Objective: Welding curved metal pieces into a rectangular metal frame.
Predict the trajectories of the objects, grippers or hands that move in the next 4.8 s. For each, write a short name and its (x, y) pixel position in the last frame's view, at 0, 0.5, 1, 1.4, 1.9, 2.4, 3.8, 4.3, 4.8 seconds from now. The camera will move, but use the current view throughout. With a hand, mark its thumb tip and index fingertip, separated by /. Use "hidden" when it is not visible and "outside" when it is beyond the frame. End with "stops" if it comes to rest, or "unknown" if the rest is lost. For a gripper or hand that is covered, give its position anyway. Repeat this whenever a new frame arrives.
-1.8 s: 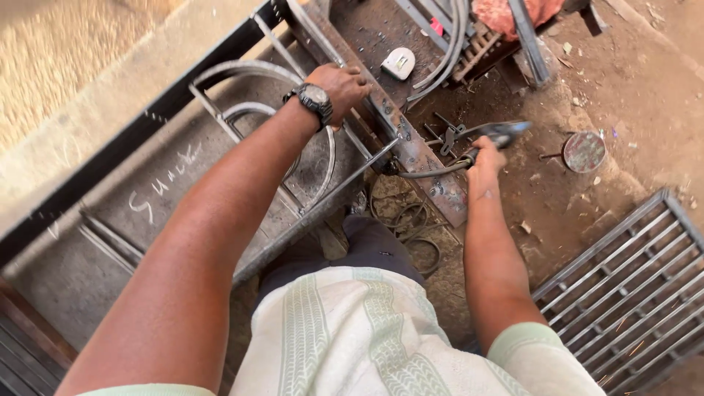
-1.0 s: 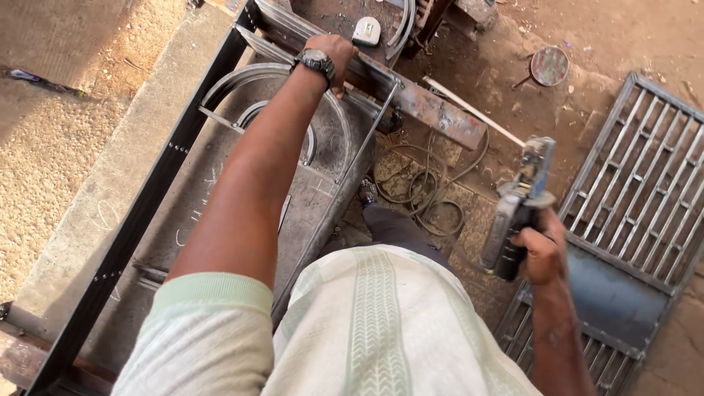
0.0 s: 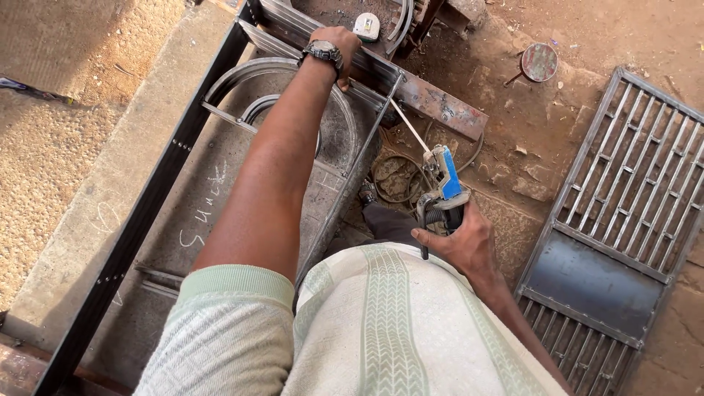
blue and black welding electrode holder: (447, 189) (444, 187) (443, 189) (438, 185) (438, 181) (495, 159) hidden hidden hidden
white tape measure: (366, 26) (366, 26) (366, 26) (366, 26) (366, 26) (366, 26) (366, 26) (439, 38) (569, 2)
straight flat steel bar: (161, 274) (161, 274) (161, 274) (161, 274) (161, 274) (161, 274) (161, 274) (277, 286) (283, 272)
left hand: (342, 88)/(353, 45) (343, 86)/(353, 51) (340, 92)/(351, 52) (340, 91)/(350, 49) (338, 91)/(348, 49) (333, 84)/(338, 52) (364, 263)/(347, 262) (305, 280)/(292, 291) (285, 262)/(276, 275)
right hand: (413, 235)/(451, 200) (412, 235)/(450, 200) (413, 236)/(449, 195) (410, 234)/(450, 183) (411, 231)/(450, 182) (446, 189)/(478, 164) (478, 17)/(478, 17) (433, 51)/(426, 28) (530, 39)/(536, 7)

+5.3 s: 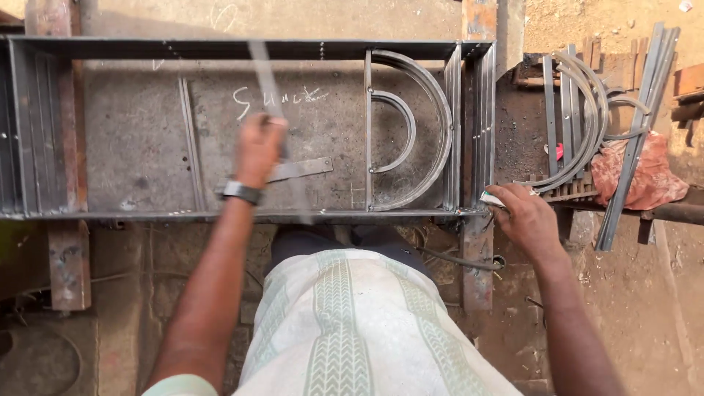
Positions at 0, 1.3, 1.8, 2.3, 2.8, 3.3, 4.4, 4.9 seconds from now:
white tape measure: (500, 198) (590, 242) (581, 246) (581, 245) (583, 245) (608, 180) (486, 6) (482, 5)
straight flat steel bar: (276, 121) (367, 124) (367, 127) (367, 125) (367, 126) (366, 126) (364, 118) (363, 119)
left hand: (282, 121)/(278, 121) (379, 163)/(362, 150) stops
right hand: (492, 208)/(492, 186) (570, 251)/(565, 235) (563, 257)/(559, 239) (560, 258)/(557, 241) (563, 257)/(560, 240) (572, 192)/(584, 180) (454, 52)/(457, 43) (453, 52)/(456, 42)

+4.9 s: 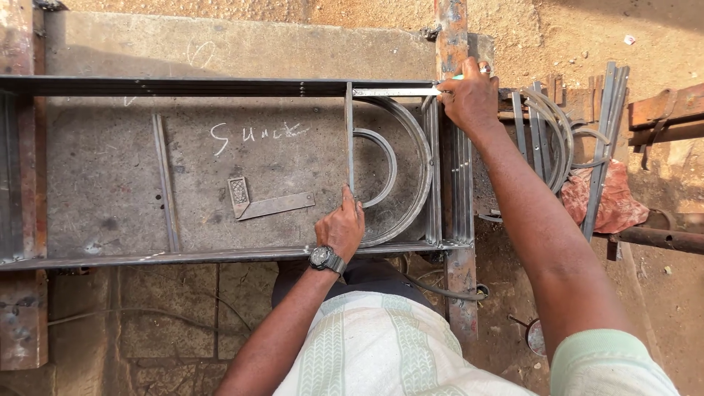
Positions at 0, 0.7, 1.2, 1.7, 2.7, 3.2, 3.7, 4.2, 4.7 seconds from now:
white tape measure: (469, 76) (472, 76) (471, 76) (520, 86) (509, 73) (508, 75) (510, 76) stops
right hand: (438, 98)/(441, 90) (441, 97)/(444, 90) (439, 99)/(442, 91) (486, 102)/(492, 98) (470, 96)/(472, 89) (471, 97)/(473, 90) stops

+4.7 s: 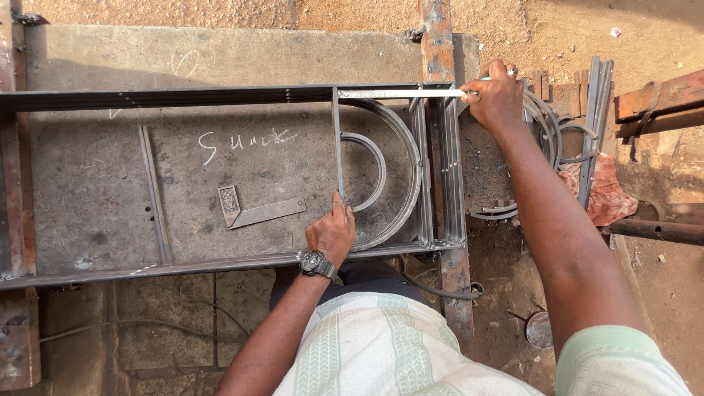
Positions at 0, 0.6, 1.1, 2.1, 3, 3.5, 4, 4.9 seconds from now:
blue and black welding electrode holder: hidden hidden hidden (584, 315) (411, 184) (404, 182) stops
white tape measure: (497, 77) (495, 133) (483, 193) stops
straight flat steel bar: (339, 169) (345, 171) (345, 171) (357, 170) (356, 175) stops
left hand: (348, 210)/(335, 191) (352, 210)/(340, 192) (352, 211)/(340, 192) (364, 211)/(353, 192) (363, 215)/(350, 195) stops
right hand: (462, 100)/(464, 93) (489, 129)/(495, 117) (489, 206)/(498, 206) (561, 313)/(587, 313) (383, 232)/(423, 182) stops

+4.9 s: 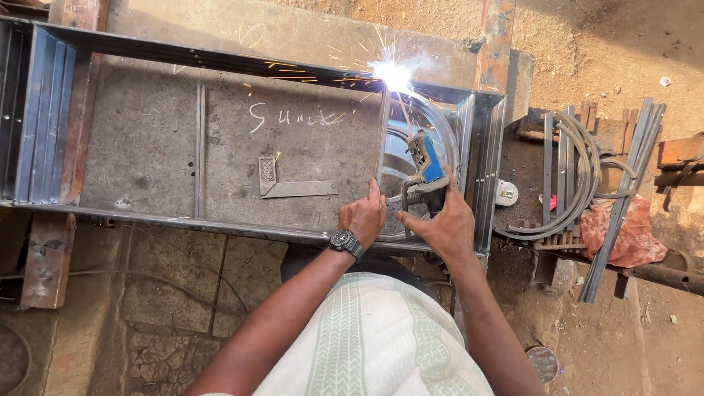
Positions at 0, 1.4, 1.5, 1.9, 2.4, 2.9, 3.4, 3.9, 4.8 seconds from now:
white tape measure: (505, 194) (505, 194) (505, 194) (501, 192) (496, 233) (580, 267) (554, 245) (522, 231) (493, 189)
straight flat steel bar: (381, 157) (377, 157) (377, 157) (377, 157) (379, 167) (367, 166) (376, 152) (364, 142) (348, 130)
left hand: (383, 198)/(373, 179) (380, 198)/(368, 177) (381, 198)/(370, 177) (376, 206)/(365, 186) (378, 199)/(365, 177) (356, 153)/(377, 154) (373, 150)/(372, 150) (363, 140)/(369, 141) (355, 142)/(371, 144)
right hand: (400, 215)/(445, 168) (478, 280)/(471, 284) (492, 269)/(490, 275) (491, 197)/(503, 176) (487, 240)/(495, 222) (570, 268)/(555, 254) (529, 250)/(533, 244) (492, 236)/(496, 229) (502, 179)/(514, 174)

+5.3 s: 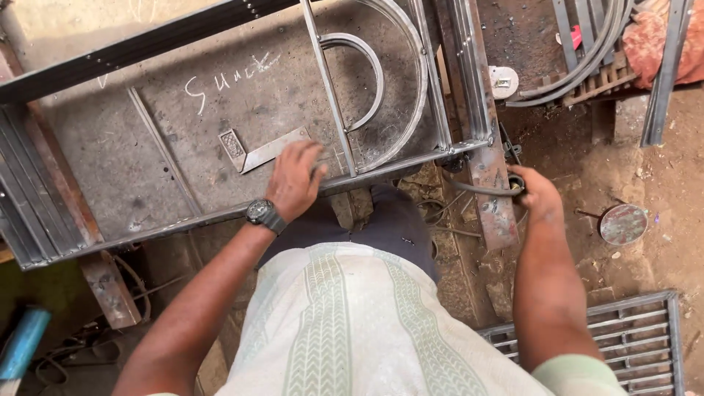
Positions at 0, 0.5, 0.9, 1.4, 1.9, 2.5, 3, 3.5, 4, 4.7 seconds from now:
blue and black welding electrode holder: (513, 176) (621, 233) (422, 297) (337, 270) (312, 246) (306, 247) (296, 246) (295, 246) (296, 247) (299, 242)
left hand: (321, 161)/(317, 145) (309, 176)/(318, 153) (303, 108)/(318, 91) (311, 95)/(316, 95) (311, 93)/(318, 94) (315, 90)/(325, 89) (318, 93)/(329, 89) (317, 93)/(333, 87) (311, 91)/(330, 86) (314, 93)/(322, 93)
right hand: (514, 165)/(510, 173) (573, 232)/(629, 239) (405, 322)/(455, 293) (277, 287)/(336, 285) (257, 279)/(331, 270) (248, 278)/(330, 267) (240, 278)/(323, 263) (242, 278)/(321, 262) (236, 276)/(319, 265) (245, 274)/(324, 259)

